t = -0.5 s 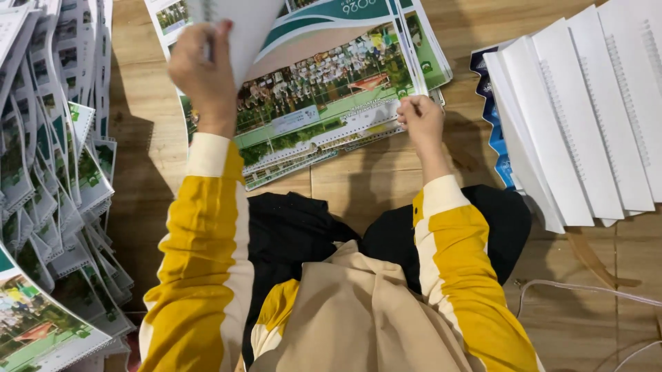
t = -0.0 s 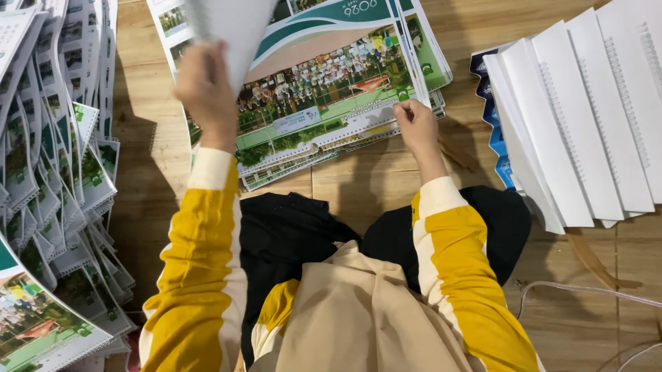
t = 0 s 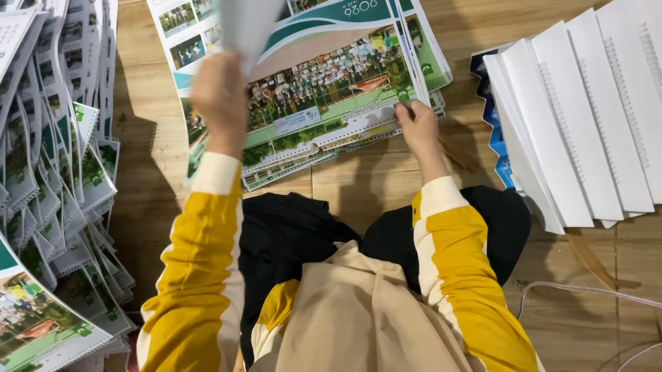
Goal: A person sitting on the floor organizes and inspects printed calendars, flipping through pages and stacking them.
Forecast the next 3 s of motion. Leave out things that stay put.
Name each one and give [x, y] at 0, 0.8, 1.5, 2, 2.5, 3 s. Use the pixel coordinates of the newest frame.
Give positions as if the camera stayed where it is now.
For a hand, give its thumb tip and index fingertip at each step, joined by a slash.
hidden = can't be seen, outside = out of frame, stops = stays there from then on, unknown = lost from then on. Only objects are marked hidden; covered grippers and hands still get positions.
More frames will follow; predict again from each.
bunch of green 2026 photo calendar sheets: [248, 23] [271, 114] [286, 97] [244, 12] outside [271, 18]
left hand: [241, 54]/[243, 62] [342, 241]/[357, 233] [192, 152]/[193, 158] [119, 66]/[110, 58] [155, 65]/[117, 51] [157, 80]/[123, 65]
right hand: [400, 105]/[394, 109] [404, 130]/[405, 126] [381, 124]/[405, 119] [392, 4]/outside [404, 28]/[416, 19] [413, 63]/[429, 43]

